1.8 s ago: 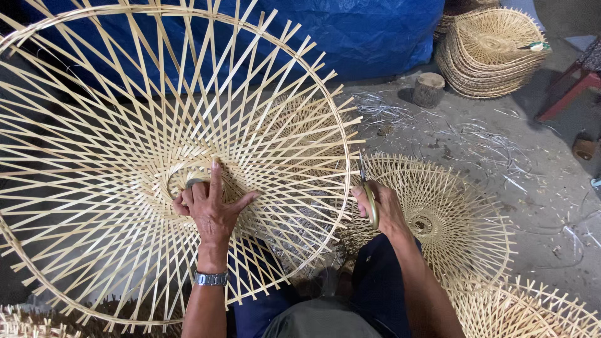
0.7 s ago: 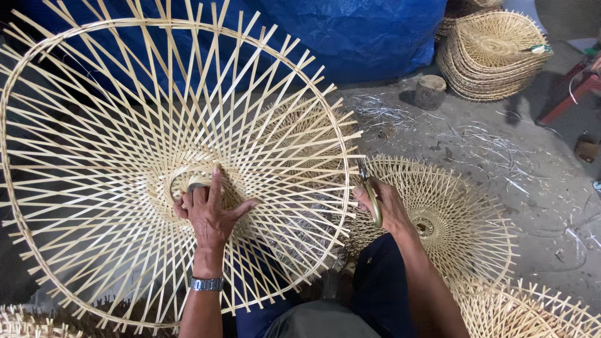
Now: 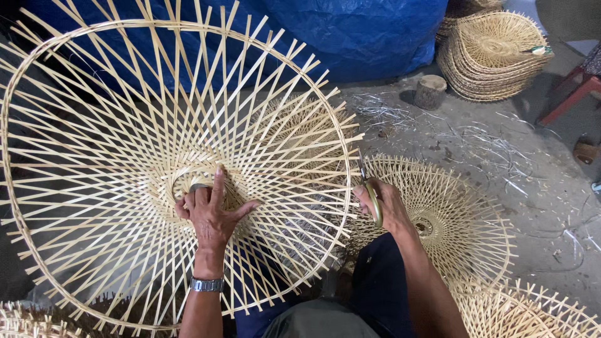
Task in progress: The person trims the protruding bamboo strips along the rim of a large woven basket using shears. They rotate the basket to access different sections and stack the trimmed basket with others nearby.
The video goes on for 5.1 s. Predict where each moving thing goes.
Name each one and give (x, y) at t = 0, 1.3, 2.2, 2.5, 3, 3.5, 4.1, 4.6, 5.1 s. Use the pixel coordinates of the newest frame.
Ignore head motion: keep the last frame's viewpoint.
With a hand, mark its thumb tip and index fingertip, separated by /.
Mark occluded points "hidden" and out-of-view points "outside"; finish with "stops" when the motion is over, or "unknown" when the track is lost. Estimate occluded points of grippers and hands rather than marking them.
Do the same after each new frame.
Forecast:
large round woven bamboo basket: (194, 182) (205, 178) (208, 175) (207, 176) (207, 179) (201, 181) (200, 178) (196, 178) (203, 177)
metal shears with pale green handles: (368, 186) (384, 207) (374, 190) (373, 191) (371, 204) (372, 199) (369, 190) (374, 195) (373, 184)
left hand: (260, 207)/(221, 170) (270, 195)/(228, 164) (271, 196)/(232, 163) (270, 197)/(231, 165) (270, 203)/(235, 167) (262, 204)/(225, 171) (261, 203)/(226, 167) (258, 205)/(221, 168) (264, 205)/(229, 164)
right hand: (359, 188)/(362, 197) (379, 212)/(369, 214) (366, 195)/(367, 202) (365, 197)/(367, 204) (363, 208)/(369, 221) (363, 203)/(368, 210) (361, 192)/(368, 202) (365, 199)/(367, 202) (365, 185)/(369, 189)

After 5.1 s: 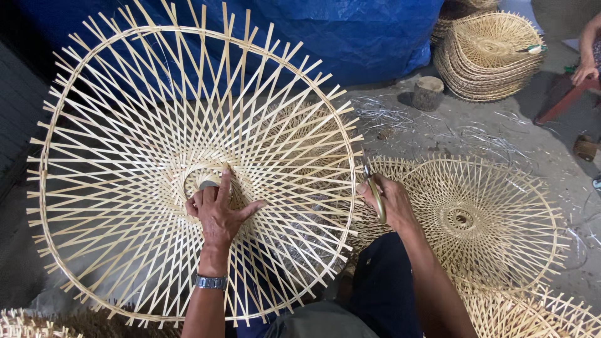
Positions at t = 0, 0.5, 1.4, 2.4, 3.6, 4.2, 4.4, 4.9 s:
large round woven bamboo basket: (205, 181) (202, 167) (207, 162) (207, 165) (211, 166) (212, 164) (212, 165) (207, 162)
metal shears with pale green handles: (372, 184) (379, 189) (375, 178) (377, 180) (386, 200) (373, 186) (372, 184) (373, 189)
left hand: (266, 207)/(230, 167) (262, 195)/(228, 156) (263, 199)/(236, 153) (262, 204)/(240, 157) (269, 182)/(235, 150) (270, 184)/(239, 150) (269, 183)/(238, 150) (266, 188)/(237, 150)
right hand: (364, 185)/(369, 190) (371, 192)/(374, 196) (367, 180)/(371, 187) (369, 183)/(376, 191) (378, 200)/(374, 205) (365, 189)/(366, 193) (361, 187)/(367, 200) (366, 192)/(368, 202)

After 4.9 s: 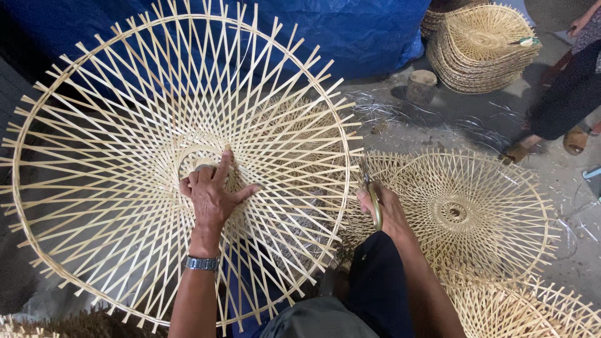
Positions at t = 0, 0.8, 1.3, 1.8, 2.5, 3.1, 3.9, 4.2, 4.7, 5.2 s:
large round woven bamboo basket: (199, 165) (197, 168) (196, 166) (197, 166) (199, 165) (198, 166) (193, 180) (200, 185) (199, 173) (197, 174)
metal shears with pale green handles: (370, 190) (365, 184) (369, 183) (368, 177) (369, 183) (369, 180) (357, 202) (365, 219) (364, 203) (362, 195)
left hand: (260, 190)/(230, 152) (260, 193)/(229, 156) (258, 196)/(228, 155) (259, 196)/(230, 155) (258, 199)/(235, 161) (258, 203)/(237, 161) (248, 213)/(230, 173) (256, 205)/(224, 168) (256, 204)/(233, 164) (257, 204)/(233, 166)
right hand: (363, 193)/(366, 202) (355, 186)/(362, 198) (362, 185)/(364, 189) (358, 176)/(365, 193) (360, 186)/(367, 195) (361, 184)/(365, 199) (346, 206)/(355, 220) (355, 220)/(358, 223) (354, 204)/(361, 212) (351, 196)/(359, 209)

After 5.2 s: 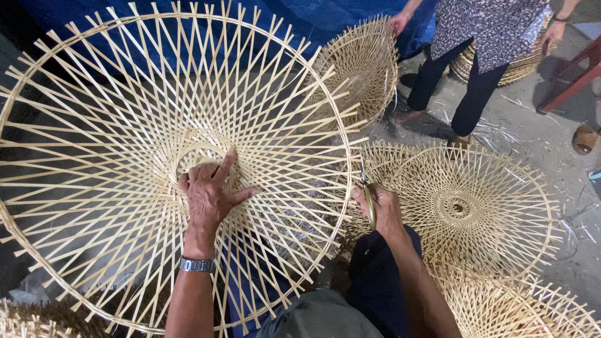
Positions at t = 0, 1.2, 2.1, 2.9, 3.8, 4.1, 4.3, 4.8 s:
left hand: (259, 195)/(235, 154) (259, 197)/(236, 154) (256, 203)/(237, 159) (254, 210)/(237, 164) (269, 189)/(236, 152) stops
right hand: (355, 190)/(362, 203) (358, 184)/(365, 197) (359, 186)/(363, 190) (352, 199)/(354, 206) (364, 199)/(370, 199) (359, 188)/(366, 188) (358, 187)/(365, 191) (358, 186)/(369, 197)

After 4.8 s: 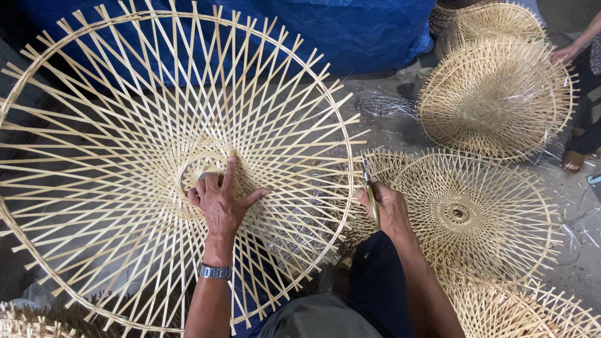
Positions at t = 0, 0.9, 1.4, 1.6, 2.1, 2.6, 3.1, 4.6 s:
large round woven bamboo basket: (203, 172) (204, 172) (201, 172) (195, 171) (200, 175) (200, 175) (193, 173) (191, 176)
metal shears with pale green handles: (369, 189) (371, 182) (370, 184) (370, 196) (375, 199) (368, 189) (369, 190) (364, 196)
left hand: (268, 195)/(234, 157) (267, 197)/(238, 159) (265, 200)/(234, 162) (258, 201)/(232, 160) (264, 196)/(229, 159) (264, 195)/(229, 160) (260, 196)/(224, 158) (256, 205)/(226, 164)
right hand: (359, 192)/(370, 203) (361, 185)/(368, 189) (359, 186)/(360, 195) (353, 200)/(354, 200) (365, 204)/(370, 206) (357, 190)/(364, 195) (361, 196)/(364, 210) (356, 197)/(364, 213)

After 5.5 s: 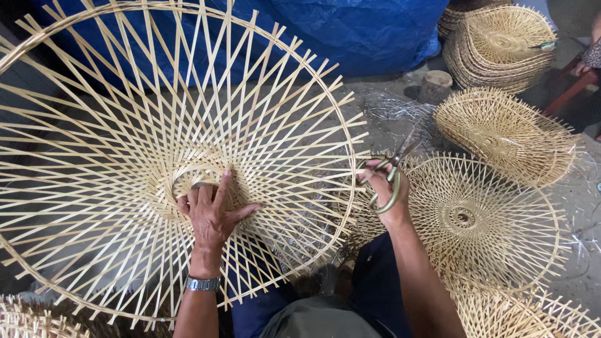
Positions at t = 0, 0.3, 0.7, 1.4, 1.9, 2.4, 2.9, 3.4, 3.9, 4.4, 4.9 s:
large round woven bamboo basket: (194, 182) (189, 186) (179, 174) (179, 180) (178, 183) (176, 169) (190, 109) (200, 58) (205, 39) (208, 31) (220, 34)
metal shears with pale green handles: (390, 170) (390, 171) (396, 194) (359, 196) (362, 192) (366, 178) (366, 164) (375, 172) (377, 160) stops
left hand: (261, 208)/(229, 170) (259, 208)/(210, 172) (258, 183)/(202, 158) (257, 177)/(200, 160) (255, 172)/(200, 159) (254, 164)/(219, 144) (260, 138)/(239, 93) (261, 112)/(246, 49) (266, 103)/(259, 34) (270, 99)/(263, 27) (276, 104)/(279, 30)
right hand: (368, 175)/(369, 165) (368, 177)/(368, 169) (383, 195)/(382, 193) (364, 194)/(345, 212) (367, 188)/(347, 208) (376, 168)/(355, 197) (367, 153)/(362, 182) (366, 184)/(387, 193) (367, 179)/(394, 155) (373, 177)/(399, 153) (373, 180)/(403, 159)

